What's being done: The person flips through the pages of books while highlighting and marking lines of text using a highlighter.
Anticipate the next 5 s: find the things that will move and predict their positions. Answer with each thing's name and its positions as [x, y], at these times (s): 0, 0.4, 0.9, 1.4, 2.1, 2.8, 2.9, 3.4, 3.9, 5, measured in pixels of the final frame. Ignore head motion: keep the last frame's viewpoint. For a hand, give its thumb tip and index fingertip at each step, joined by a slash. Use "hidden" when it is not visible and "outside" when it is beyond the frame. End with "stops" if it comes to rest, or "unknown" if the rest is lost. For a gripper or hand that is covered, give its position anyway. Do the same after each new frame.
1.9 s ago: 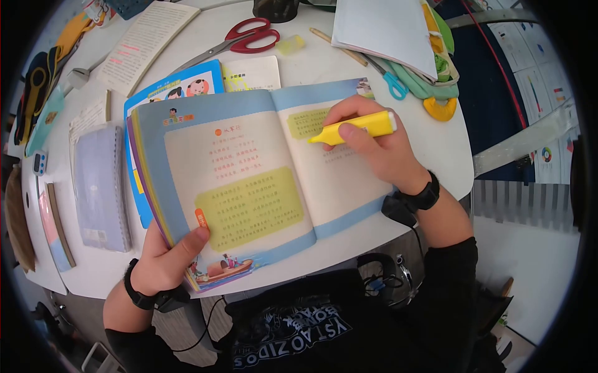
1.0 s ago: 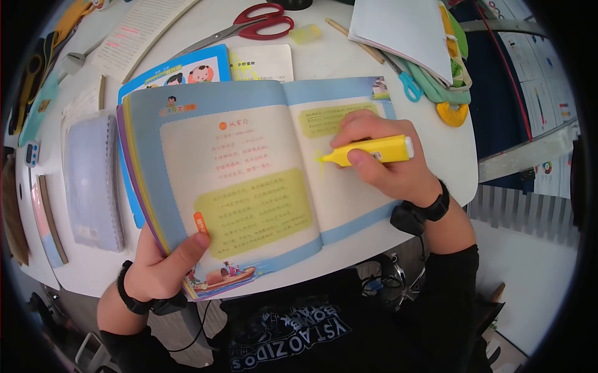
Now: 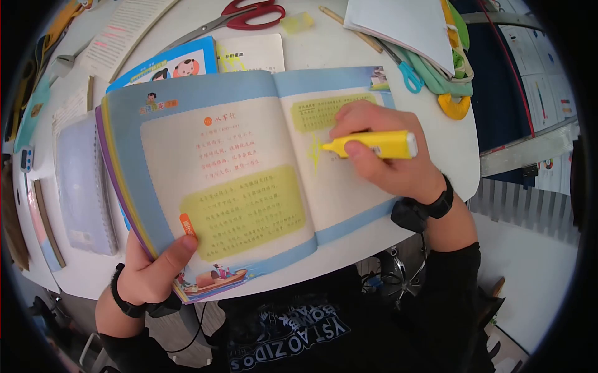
yellow highlighter: [372, 145] [373, 151] [376, 157] [380, 166] [401, 97] [408, 96] [410, 95] [407, 96] [410, 89] [411, 98]
left hand: [188, 243]/[197, 204] [187, 242]/[196, 202] [186, 242]/[195, 200] [186, 242]/[195, 202] [184, 242]/[193, 203] [180, 243]/[188, 202] [182, 245]/[189, 204] [178, 244]/[180, 200] unknown
right hand: [348, 157]/[341, 145] [348, 158]/[344, 149] [353, 159]/[349, 152] [358, 174]/[351, 169] [380, 93]/[377, 76] [377, 87]/[385, 85] [378, 85]/[386, 82] [373, 90]/[380, 88] [381, 77]/[391, 81] [380, 89]/[389, 92]

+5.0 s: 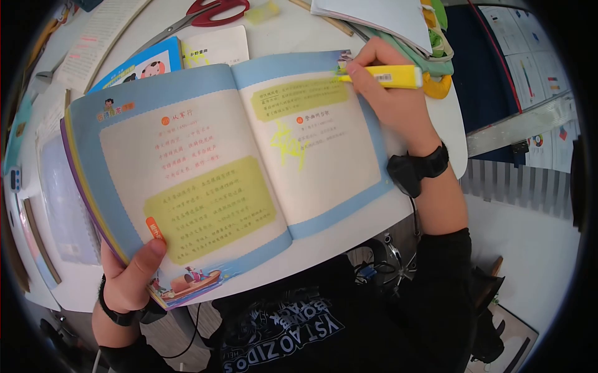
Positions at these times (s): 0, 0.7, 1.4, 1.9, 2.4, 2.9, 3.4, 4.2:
open blue-bordered poetry book: [241, 167] [240, 166] [240, 165] [236, 164] [222, 159] stops
yellow highlighter: [384, 77] [388, 78] [386, 81] [407, 59] [391, 74] [384, 86] [383, 85] [387, 93]
left hand: [156, 248]/[155, 205] [153, 246]/[152, 203] [154, 247]/[154, 205] [155, 245]/[150, 202] [143, 244]/[142, 198] [142, 241]/[142, 197] [141, 243]/[136, 198] [140, 244]/[136, 200]
right hand: [350, 70]/[361, 73] [353, 70]/[362, 74] [350, 75]/[363, 80] [371, 46]/[380, 41] [366, 66]/[365, 63] [359, 80]/[361, 85] [357, 80]/[364, 83] [359, 93]/[366, 96]

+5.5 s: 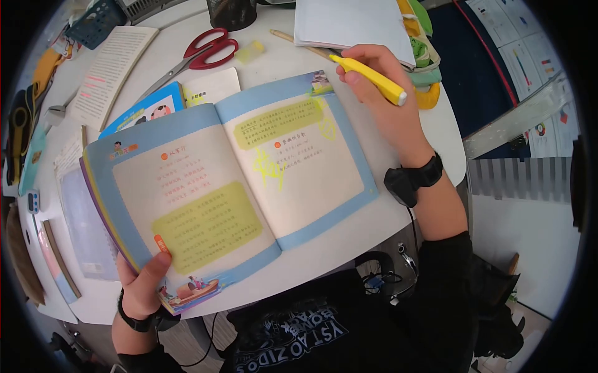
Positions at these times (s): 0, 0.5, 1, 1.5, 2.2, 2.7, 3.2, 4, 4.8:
yellow highlighter: [372, 78] [394, 147] [376, 150] [369, 151] [367, 150] [362, 154] [367, 155] [371, 148] [364, 161]
right hand: [350, 75]/[349, 58] [364, 148]/[361, 144] [352, 146]/[356, 145] [343, 155]/[348, 149] [341, 151]/[346, 146] [337, 158]/[348, 153] [343, 155]/[351, 154] [347, 146]/[353, 145] [342, 160]/[350, 155]

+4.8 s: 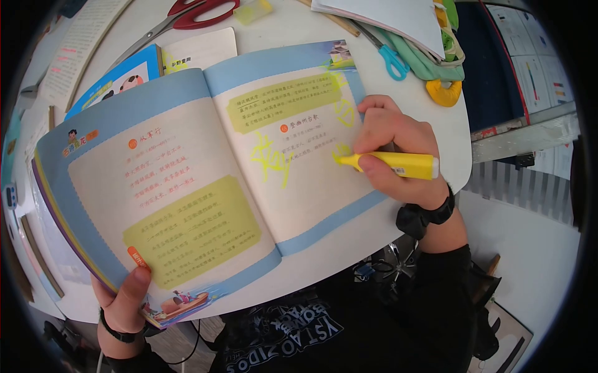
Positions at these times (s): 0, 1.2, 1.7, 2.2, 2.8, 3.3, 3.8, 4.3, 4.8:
yellow highlighter: [391, 164] [407, 136] [416, 132] [411, 128] [433, 114] [393, 204] [365, 192] [361, 185] [363, 190]
left hand: [139, 272]/[127, 229] [138, 272]/[126, 227] [135, 272]/[123, 228] [136, 272]/[125, 229] [137, 269]/[128, 225] [142, 269]/[136, 222] stops
right hand: [363, 160]/[373, 154] [382, 122]/[387, 127] [393, 112]/[393, 118] [388, 113]/[390, 118] [412, 99]/[409, 89] [382, 206]/[365, 195] [352, 207]/[333, 184] [352, 186]/[334, 169] [356, 191]/[337, 177]

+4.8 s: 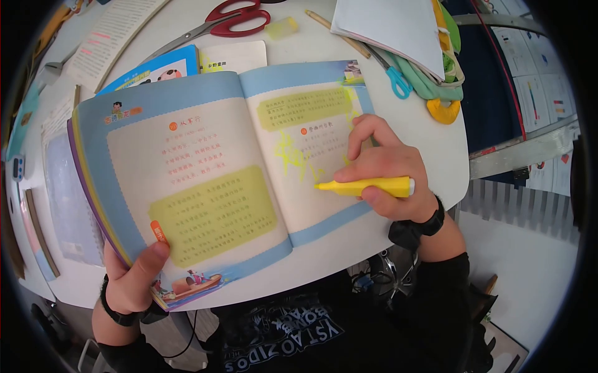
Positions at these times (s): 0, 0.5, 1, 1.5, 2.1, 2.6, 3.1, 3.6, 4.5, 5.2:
yellow highlighter: [368, 187] [373, 180] [382, 165] [380, 167] [379, 169] [378, 162] [380, 170] [384, 170] [387, 164] [399, 149]
right hand: [362, 189]/[346, 175] [364, 185]/[351, 172] [383, 165]/[359, 152] [366, 171]/[355, 150] [360, 169]/[353, 155] [363, 164]/[357, 151] [364, 172]/[358, 159] [366, 172]/[361, 159] [368, 159]/[363, 151] [379, 148]/[373, 139]

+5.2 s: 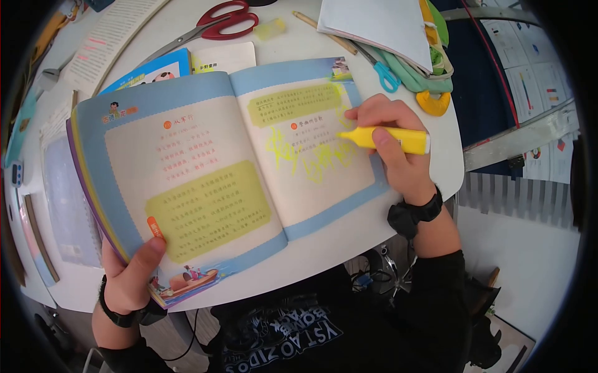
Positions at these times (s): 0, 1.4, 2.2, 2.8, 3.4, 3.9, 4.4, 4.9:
open blue-bordered poetry book: [238, 172] [242, 183] [237, 185] [238, 179] stops
yellow highlighter: [388, 139] [409, 110] [457, 114] [340, 198] [340, 223] [336, 213] [339, 205] [339, 200]
left hand: [156, 242]/[154, 203] [162, 242]/[167, 202] [163, 242]/[172, 206] [162, 242]/[167, 200] [162, 246]/[167, 206] stops
right hand: [368, 139]/[361, 130] [379, 116]/[389, 103] [476, 126]/[440, 80] [320, 208]/[314, 195] [321, 216]/[320, 216] [316, 210]/[317, 209] [316, 197]/[319, 198] [319, 196]/[321, 196]

